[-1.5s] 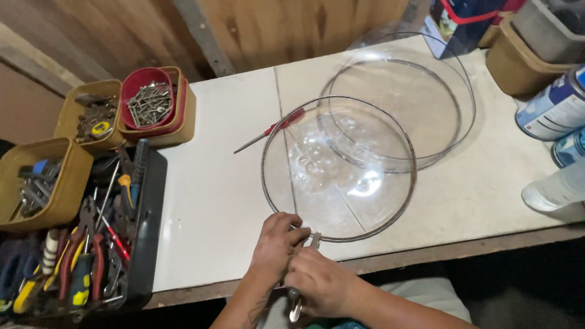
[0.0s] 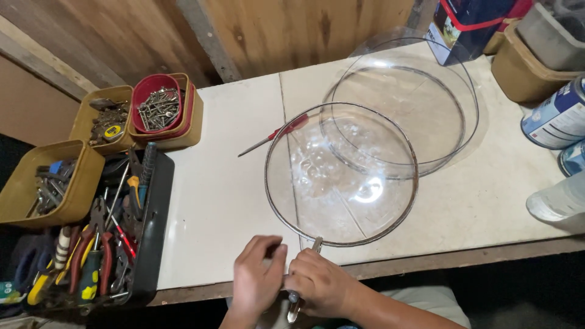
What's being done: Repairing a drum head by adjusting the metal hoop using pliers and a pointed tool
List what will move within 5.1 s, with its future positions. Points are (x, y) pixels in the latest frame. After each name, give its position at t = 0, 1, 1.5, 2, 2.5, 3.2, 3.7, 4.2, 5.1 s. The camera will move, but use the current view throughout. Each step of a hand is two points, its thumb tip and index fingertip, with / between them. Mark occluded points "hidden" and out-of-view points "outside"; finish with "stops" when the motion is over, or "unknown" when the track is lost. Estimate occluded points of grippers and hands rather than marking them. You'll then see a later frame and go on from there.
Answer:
clear drum head with metal hoop: (342, 175) (346, 177) (350, 179) stops
left hand: (281, 246)/(283, 241) (298, 288)/(280, 300) (298, 290)/(282, 295) (294, 287)/(280, 303) (299, 287)/(282, 293) (299, 292)/(275, 296) (280, 289)/(285, 279) (280, 290)/(285, 283) (294, 289)/(271, 306)
right hand: (289, 290)/(291, 287) (285, 289)/(291, 285) (284, 286)/(289, 283) (284, 290)/(289, 283) (283, 288)/(287, 280) (283, 284)/(290, 282) (285, 289)/(293, 282) (288, 282)/(292, 283) (287, 277)/(289, 279)

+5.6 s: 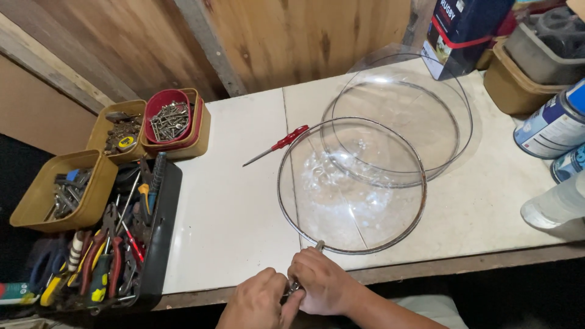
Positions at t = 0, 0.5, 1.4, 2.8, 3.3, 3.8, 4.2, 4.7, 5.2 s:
clear drum head with metal hoop: (352, 186) (353, 184) (353, 190) (352, 187) (353, 190) (352, 188) (332, 200) (305, 218) (306, 220)
metal locking pliers: (297, 280) (299, 276) (292, 292) (288, 289) (285, 301) (289, 296) (212, 250) (126, 149) (126, 149)

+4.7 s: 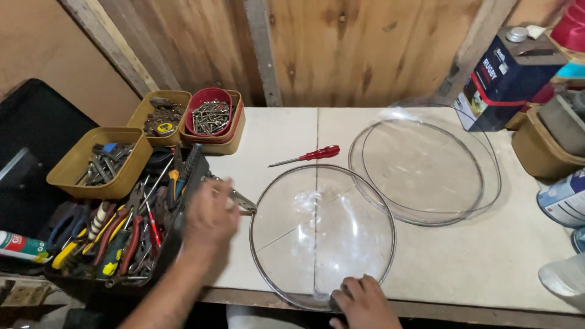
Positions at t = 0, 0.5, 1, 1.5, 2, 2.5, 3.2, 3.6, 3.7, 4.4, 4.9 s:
clear drum head with metal hoop: (322, 237) (321, 238) (301, 230) (298, 233) (280, 237) stops
metal locking pliers: (230, 194) (230, 194) (230, 194) (230, 194) (230, 194) (249, 136) (242, 135) (230, 134) (242, 128) (242, 128) (269, 133)
red-handled screwdriver: (305, 157) (305, 157) (308, 154) (342, 148) (326, 183) (300, 203) (301, 202) (300, 201) (305, 200) (311, 225) (311, 225)
left hand: (236, 207)/(231, 185) (299, 290)/(276, 258) (245, 252)/(242, 226) (306, 301)/(306, 286) (247, 310)/(251, 297) (249, 159)/(267, 140) (249, 161)/(258, 145) (236, 176)/(253, 149) (241, 187)/(246, 161) (319, 237)/(307, 210) (305, 252)/(300, 227)
right hand: (330, 319)/(338, 298) (330, 189)/(329, 180) (330, 159)/(331, 145) (356, 170)/(365, 163) (341, 208)/(341, 203) (314, 228)/(316, 209) (314, 229)/(317, 214) (314, 229)/(317, 214) (315, 228)/(321, 212) (318, 204)/(328, 190) (272, 131)/(284, 127)

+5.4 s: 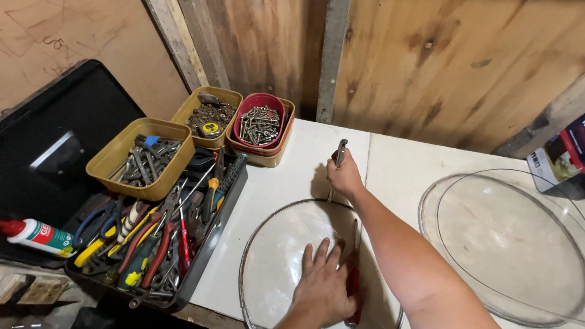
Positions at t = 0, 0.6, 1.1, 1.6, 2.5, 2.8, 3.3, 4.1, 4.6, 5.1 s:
red-handled screwdriver: (354, 269) (354, 269) (354, 269) (326, 247) (317, 232) (318, 232) (321, 234) stops
left hand: (351, 301)/(343, 272) (355, 298)/(345, 268) (375, 299)/(345, 274) (331, 266)/(324, 260) (323, 248)/(321, 241) (326, 243)/(329, 234) (328, 247)/(327, 234) (325, 255)/(330, 234) (330, 246)/(329, 243) (328, 258)/(334, 235)
right hand: (331, 159)/(335, 162) (329, 161)/(333, 161) (372, 217)/(372, 206) (357, 251)/(356, 242) (329, 253)/(326, 230) (330, 256)/(328, 227) (328, 258)/(322, 236) (327, 259)/(322, 235) (326, 255)/(320, 238) (325, 261)/(323, 234)

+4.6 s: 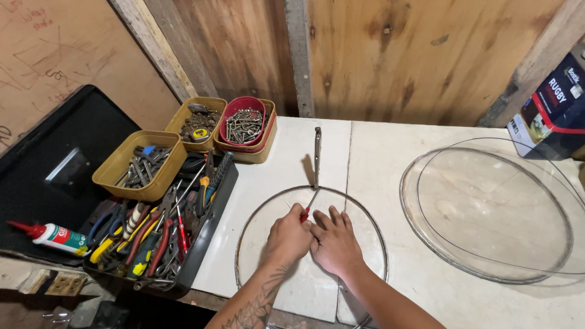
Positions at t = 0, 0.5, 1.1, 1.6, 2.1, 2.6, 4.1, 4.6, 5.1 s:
left hand: (304, 223)/(306, 221) (306, 235)/(313, 215) (301, 231)/(306, 212) (303, 219)/(305, 215) (301, 231)/(307, 214) (301, 234)/(311, 215) (301, 228)/(308, 214) (301, 218)/(303, 214) (303, 215)/(302, 212)

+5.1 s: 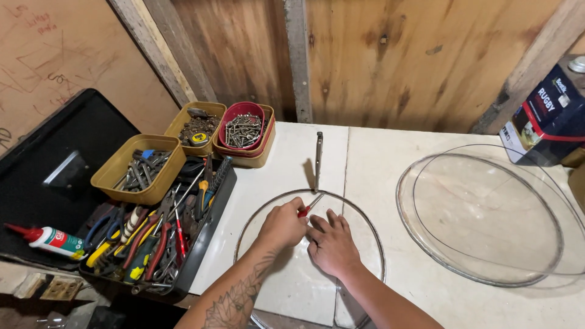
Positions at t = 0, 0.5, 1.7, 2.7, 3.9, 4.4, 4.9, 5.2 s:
left hand: (302, 219)/(301, 216) (302, 220)/(303, 216) (298, 231)/(310, 214) (301, 228)/(309, 216) (308, 220)/(309, 215) (308, 221)/(315, 218) (301, 225)/(314, 218) (303, 228)/(313, 219)

